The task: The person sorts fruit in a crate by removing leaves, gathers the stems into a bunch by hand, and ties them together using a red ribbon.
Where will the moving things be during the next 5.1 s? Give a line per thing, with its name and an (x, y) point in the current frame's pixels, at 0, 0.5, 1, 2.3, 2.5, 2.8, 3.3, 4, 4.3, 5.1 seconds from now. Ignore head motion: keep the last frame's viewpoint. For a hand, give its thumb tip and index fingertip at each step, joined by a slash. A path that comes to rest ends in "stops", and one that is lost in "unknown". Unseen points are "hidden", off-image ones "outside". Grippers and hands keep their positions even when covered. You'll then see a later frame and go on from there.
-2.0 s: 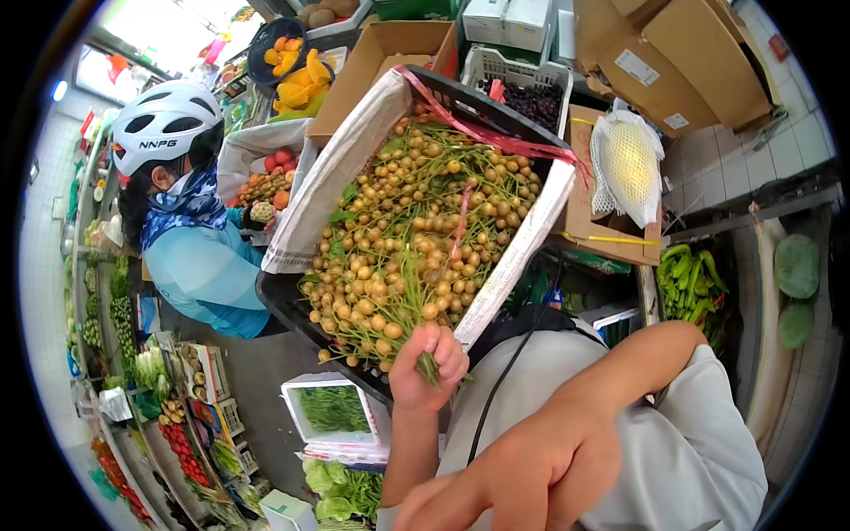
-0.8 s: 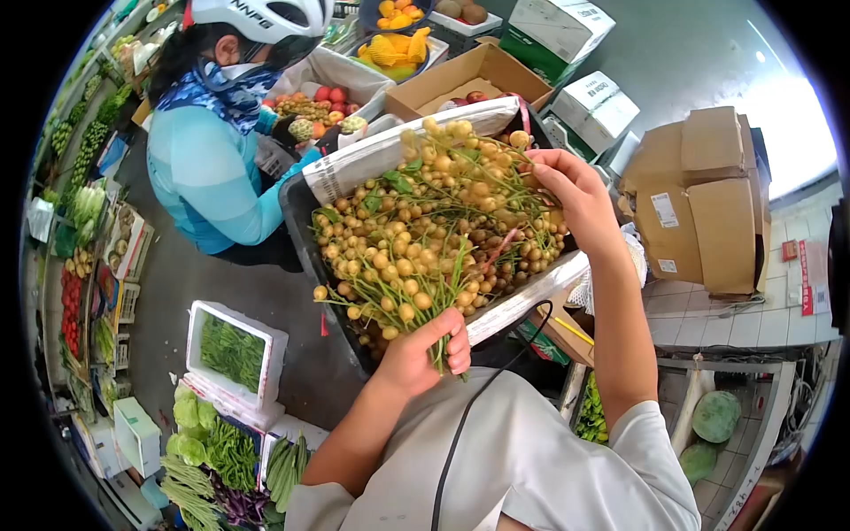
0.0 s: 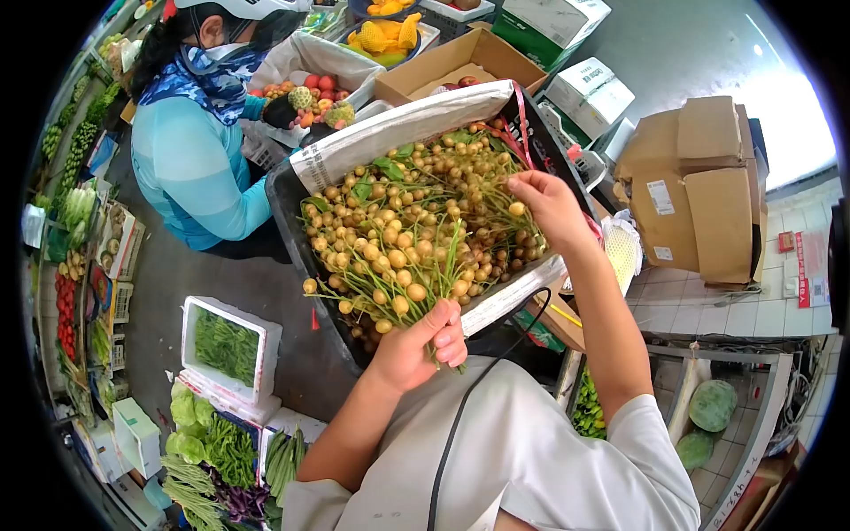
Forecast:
bunch of yellow wampee fruit: (398, 268) (399, 283) (391, 279) (392, 280) (393, 278) (393, 279) (377, 288) (378, 285) (382, 289) (400, 274)
wampee sprig: (489, 192) (516, 177) hidden hidden hidden hidden hidden hidden hidden hidden
wampee sprig: hidden hidden hidden hidden hidden hidden (384, 179) (416, 190) (382, 262) (397, 257)
left hand: (436, 297)/(449, 323) (442, 342)/(460, 355) (443, 333)/(446, 355) (444, 329)/(450, 350) (445, 327)/(447, 349) (447, 327)/(446, 351) (446, 328)/(447, 352) (432, 316)/(437, 344) (425, 315)/(443, 338) (429, 315)/(435, 334)
right hand: (508, 183)/(505, 186) (545, 174)/(542, 170) (445, 197)/(446, 184) (456, 168)/(459, 158) (479, 155)/(474, 142) (431, 194)/(426, 182) (409, 173)/(408, 164) (530, 196)/(536, 185) (489, 333)/(486, 324) (462, 371)/(467, 356)

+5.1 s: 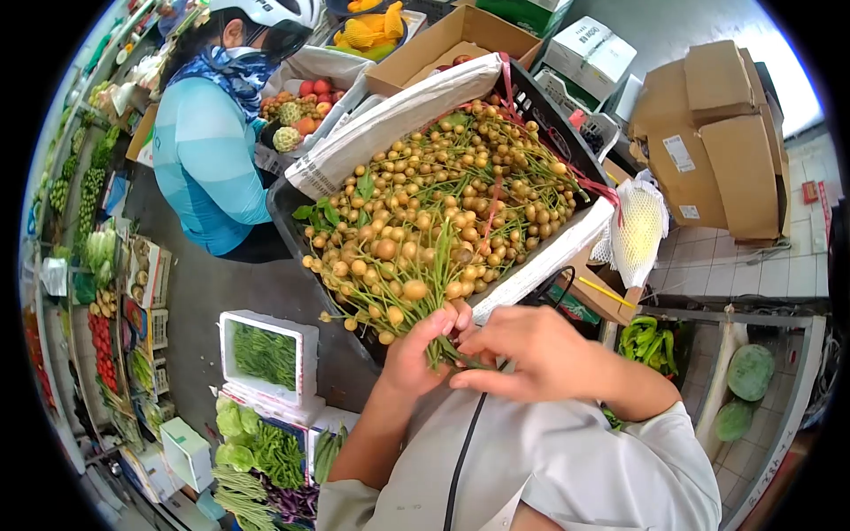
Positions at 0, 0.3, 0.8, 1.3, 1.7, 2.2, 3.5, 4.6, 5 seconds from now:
bunch of yellow wampee fruit: (401, 272) (404, 273) (404, 274) (416, 271) (413, 273) (422, 268) (417, 269) stops
red ribbon: (491, 212) (491, 212) (491, 212) (491, 212) (491, 212) (491, 212) (493, 237) (481, 273) (543, 288)
single brownish wampee fruit: hidden hidden (473, 264) (489, 263) (518, 223) hidden hidden hidden hidden
right hand: (472, 364)/(476, 349) (478, 278)/(474, 246) (480, 281)/(474, 255) (493, 281)/(487, 256) (520, 232)/(509, 219) (641, 520)/(613, 529) (510, 235)/(505, 229) (482, 302)/(484, 283) (574, 266)/(561, 251)

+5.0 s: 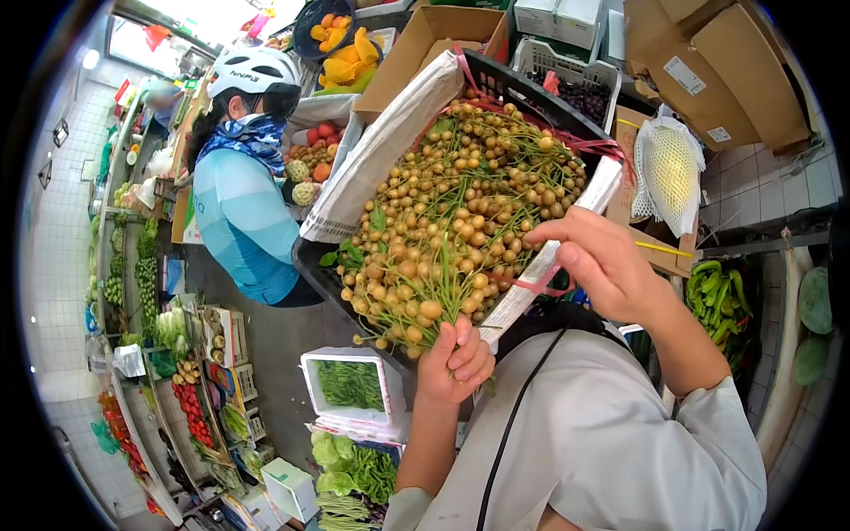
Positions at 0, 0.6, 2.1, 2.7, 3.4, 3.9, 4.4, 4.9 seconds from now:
bunch of yellow wampee fruit: (418, 292) (463, 242) (459, 215) (452, 268) (476, 311) (603, 406) (419, 198) (420, 220)
red ribbon: (534, 284) (578, 283) (552, 290) (469, 295) (391, 201) (345, 330) (319, 426) (338, 380)
left hand: (436, 321)/(458, 341) (510, 277)/(533, 289) (448, 316)/(387, 328) (354, 325)/(350, 323) (298, 309)/(303, 353) (134, 340)/(176, 402) (214, 216)/(206, 226) (269, 219)/(267, 225)
right hand: (561, 253)/(545, 240) (623, 242)/(602, 231) (660, 282)/(666, 263) (600, 251)/(600, 220) (523, 31)/outside (347, 310)/(330, 310) (367, 502)/(372, 496) (394, 488)/(460, 484)

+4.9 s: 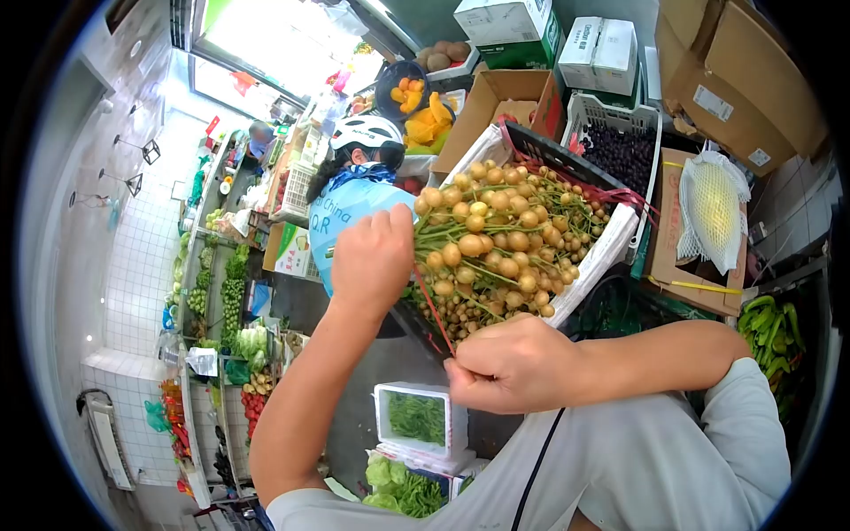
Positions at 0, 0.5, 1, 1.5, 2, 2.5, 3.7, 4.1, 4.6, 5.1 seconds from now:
bunch of yellow wampee fruit: (485, 236) (570, 274) (577, 154) (545, 204) (522, 217) (538, 255) (499, 216) (508, 251) stops
red ribbon: (432, 305) (490, 207) (494, 235) (487, 269) (484, 249) (479, 227) (480, 267) (509, 298) stops
left hand: (396, 231)/(397, 233) (446, 210)/(463, 237) (458, 184)/(460, 180) (456, 218)/(456, 215) (450, 230)/(447, 226) (464, 239)/(461, 246) (499, 273)/(493, 271) (528, 304)/(524, 304) (512, 302)/(493, 293) (513, 297)/(510, 294)
right hand: (451, 368)/(490, 372) (501, 168)/(505, 173) (484, 277)/(500, 298) (497, 283)/(520, 299) (496, 295)/(523, 305) (493, 211)/(502, 198) (516, 274)/(520, 290) (533, 297)/(540, 294) (529, 294)/(534, 290) (532, 305)/(536, 303)

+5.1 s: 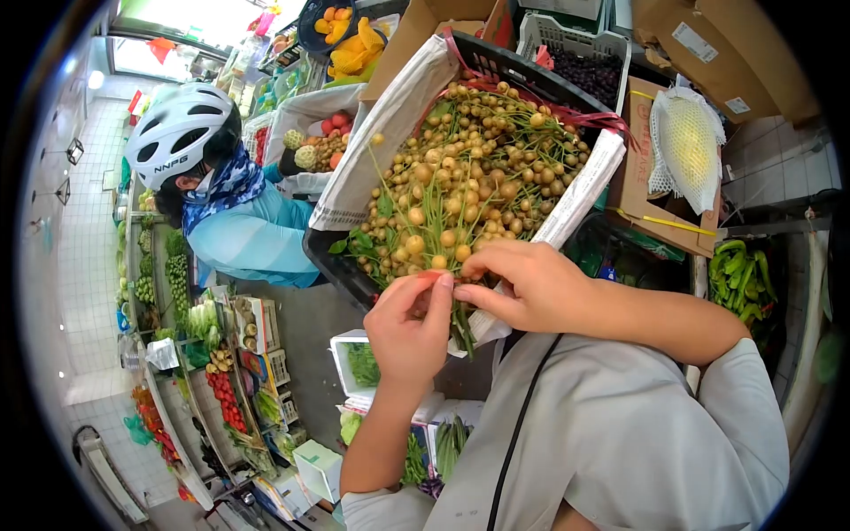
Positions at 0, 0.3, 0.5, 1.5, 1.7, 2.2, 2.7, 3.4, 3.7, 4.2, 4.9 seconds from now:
red ribbon: (444, 276) (455, 280) (449, 273) (444, 266) (454, 266) (445, 266) (458, 270) (463, 268) (465, 269) (473, 270) (467, 276)
left hand: (445, 279)/(441, 274) (441, 277)/(439, 276) (441, 270)/(442, 270) (445, 272)/(439, 271) (450, 274)/(446, 266) (449, 273)/(446, 274) (448, 265)/(455, 271) (451, 264)/(454, 269) (454, 265)/(457, 269) (456, 266)/(459, 271) (449, 268)/(455, 268)
right hand: (472, 295)/(478, 288) (485, 293)/(482, 284) (477, 288)/(472, 278) (466, 284)/(465, 272) (468, 285)/(472, 275) (467, 284)/(470, 269) (473, 286)/(479, 274) (481, 273)/(487, 260) (481, 287)/(486, 272) (485, 259)/(489, 280) (478, 290)/(485, 295)

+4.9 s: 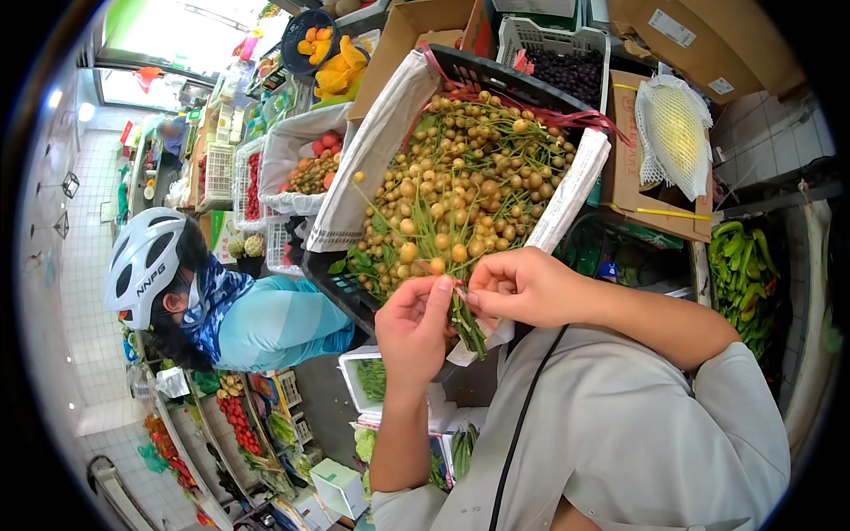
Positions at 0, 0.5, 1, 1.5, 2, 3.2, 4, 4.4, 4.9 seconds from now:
bunch of yellow wampee fruit: (430, 228) (431, 228) (433, 228) (433, 228) (432, 229) (421, 231) (403, 251) (397, 263) (403, 254)
red ribbon: (461, 288) (460, 286) (459, 286) (465, 281) (462, 283) (443, 278) (444, 300) (419, 289) (421, 297)
left hand: (442, 282)/(449, 282) (443, 281)/(451, 282) (447, 283)/(453, 283) (453, 284)/(458, 282) (439, 283)/(437, 279) (425, 282)/(430, 292) (441, 311)/(450, 304) (425, 310)/(429, 303) (416, 314)/(416, 307)
right hand: (473, 301)/(480, 306) (475, 310)/(484, 319) (466, 307)/(477, 303) (482, 292)/(490, 282) (484, 292)/(483, 285) (477, 265)/(470, 265) (448, 297)/(453, 306) (434, 309)/(419, 298) (441, 313)/(434, 308)

